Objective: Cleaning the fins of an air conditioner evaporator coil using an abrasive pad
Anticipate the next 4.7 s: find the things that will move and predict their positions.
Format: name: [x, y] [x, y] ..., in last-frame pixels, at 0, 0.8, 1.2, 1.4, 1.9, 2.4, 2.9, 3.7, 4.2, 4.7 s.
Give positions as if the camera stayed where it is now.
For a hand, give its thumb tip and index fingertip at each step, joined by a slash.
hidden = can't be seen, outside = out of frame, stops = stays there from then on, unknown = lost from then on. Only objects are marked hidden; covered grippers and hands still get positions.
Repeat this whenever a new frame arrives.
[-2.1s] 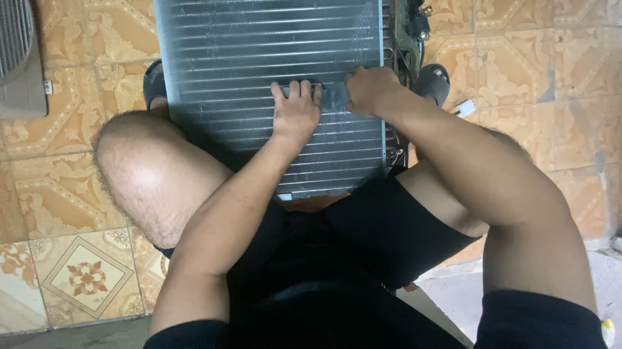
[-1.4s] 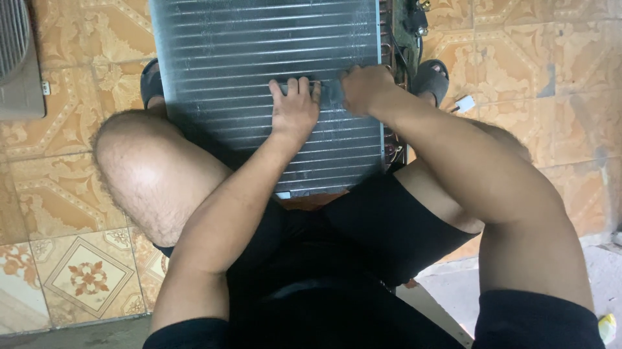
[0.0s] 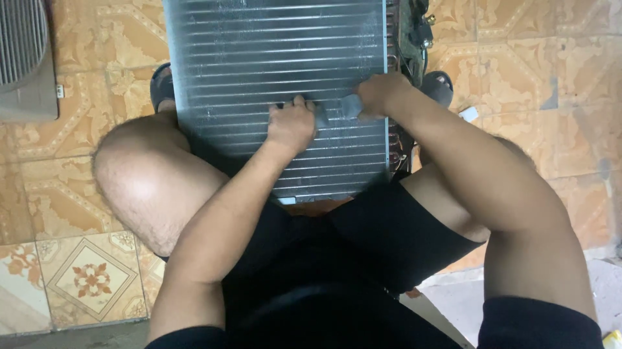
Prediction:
left hand: [311, 129]/[306, 109] [308, 137]/[310, 123] [312, 138]/[310, 120] [311, 138]/[309, 119] [313, 136]/[315, 115] [314, 136]/[314, 116] [315, 130]/[314, 109] [316, 128]/[312, 107] [318, 129]/[314, 105] [319, 118]/[310, 99]
right hand: [361, 110]/[376, 108] [364, 118]/[374, 110] [366, 120]/[374, 111] [364, 121]/[373, 110] [367, 126]/[374, 118] [363, 116]/[375, 115] [361, 113]/[369, 110] [356, 105]/[366, 107] [358, 102]/[372, 107] [353, 111]/[358, 88]

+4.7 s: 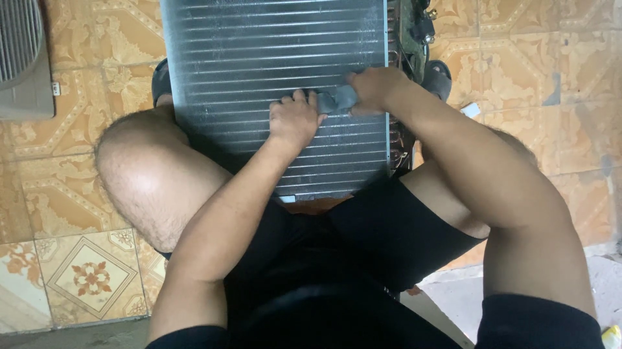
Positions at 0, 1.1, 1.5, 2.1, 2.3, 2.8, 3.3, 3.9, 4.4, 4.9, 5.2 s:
gray abrasive pad with white band: [323, 102] [323, 107] [323, 108] [325, 105] [326, 106] [325, 111] stops
gray abrasive pad: [347, 96] [343, 104] [343, 108] [340, 104] [341, 107] [339, 110] [343, 111] [341, 112] stops
left hand: [318, 116]/[309, 96] [314, 122]/[316, 99] [314, 120]/[318, 99] [314, 114]/[318, 97] [316, 118]/[317, 95] [315, 112]/[315, 102] [313, 128]/[314, 107] [316, 123]/[318, 105] [310, 118]/[315, 111] [311, 115]/[313, 109] [312, 113]/[313, 110]
right hand: [352, 109]/[357, 86] [353, 113]/[348, 88] [351, 117]/[354, 99] [349, 114]/[355, 99] [350, 115]/[357, 101] [351, 120]/[351, 100] [354, 120]/[354, 97] [352, 120]/[359, 107] [350, 120]/[358, 112] stops

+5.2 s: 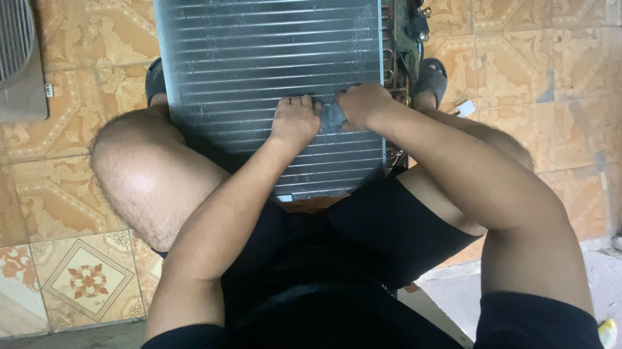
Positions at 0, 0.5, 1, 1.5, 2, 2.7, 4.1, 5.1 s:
gray abrasive pad with white band: [322, 114] [323, 114] [323, 113] [311, 119] [87, 37] [315, 130] [318, 115] [319, 116]
gray abrasive pad: [335, 114] [335, 114] [336, 113] [340, 109] [357, 101] [358, 127] [339, 115] [336, 113]
left hand: [308, 113]/[309, 110] [309, 117]/[315, 107] [315, 124]/[314, 108] [303, 131]/[294, 124] [27, 16]/outside [307, 140]/[302, 123] [307, 128]/[309, 106] [311, 117]/[312, 110]
right hand: [344, 122]/[351, 111] [342, 122]/[351, 113] [341, 122]/[353, 115] [349, 120]/[361, 115] [368, 121]/[355, 87] [377, 129]/[375, 126] [354, 108]/[347, 106] [349, 105]/[346, 106]

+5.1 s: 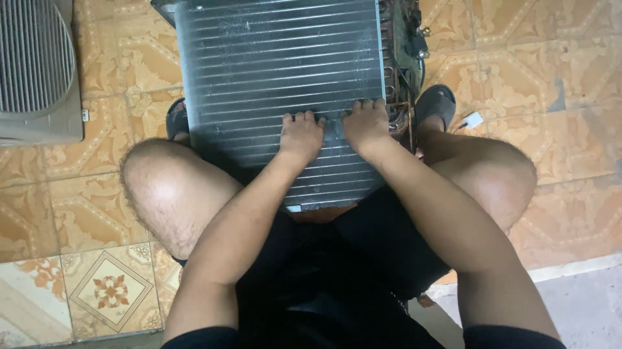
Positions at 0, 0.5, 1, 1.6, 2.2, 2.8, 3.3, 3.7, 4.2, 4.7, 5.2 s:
gray abrasive pad with white band: [326, 130] [327, 129] [326, 127] [324, 117] stops
left hand: [318, 131]/[319, 125] [321, 126]/[319, 125] [313, 147]/[319, 123] [311, 138]/[319, 108] [309, 129]/[320, 109] [313, 122]/[323, 111] [310, 125]/[323, 113] stops

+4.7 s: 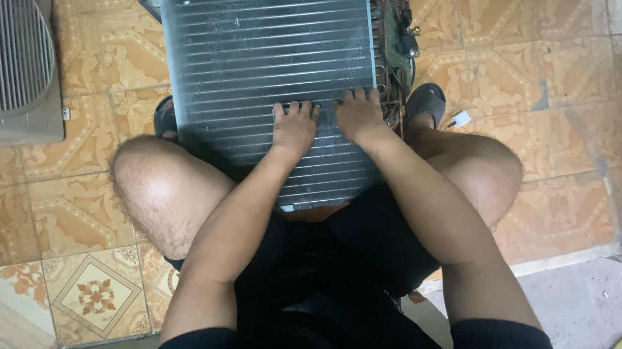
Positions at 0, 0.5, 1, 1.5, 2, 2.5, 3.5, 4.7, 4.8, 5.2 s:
gray abrasive pad with white band: [317, 118] [318, 117] [317, 117] [318, 117] [318, 118] [319, 118] [314, 119] [321, 133] stops
gray abrasive pad: [335, 114] [334, 116] [335, 115] [335, 115] [333, 116] [332, 114] [343, 115] [334, 131] stops
left hand: [301, 128]/[315, 112] [304, 125]/[315, 111] [305, 122]/[316, 110] [308, 121]/[315, 110] [304, 124]/[315, 111] [309, 123]/[316, 110] [301, 123]/[309, 111] [311, 146]/[316, 126] [311, 147]/[314, 130] [314, 147]/[312, 131]
right hand: [348, 113]/[342, 110] [350, 118]/[341, 110] [352, 118]/[346, 115] [345, 109]/[343, 112] [349, 119]/[339, 109] [347, 117]/[343, 110] [360, 118]/[356, 115] [351, 130]/[344, 127] [349, 136]/[348, 129] [348, 142]/[349, 131]

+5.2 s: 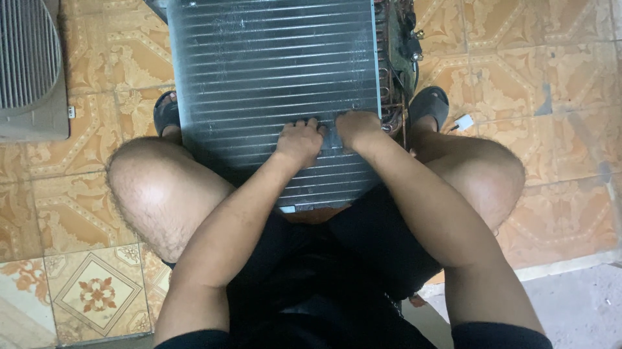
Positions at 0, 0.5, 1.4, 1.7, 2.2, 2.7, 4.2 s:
right hand: [351, 145]/[353, 134] [350, 144]/[351, 136] [350, 135]/[346, 130] [349, 128]/[344, 127] [351, 131]/[353, 130] [347, 136]/[351, 134] [348, 129]/[350, 138]

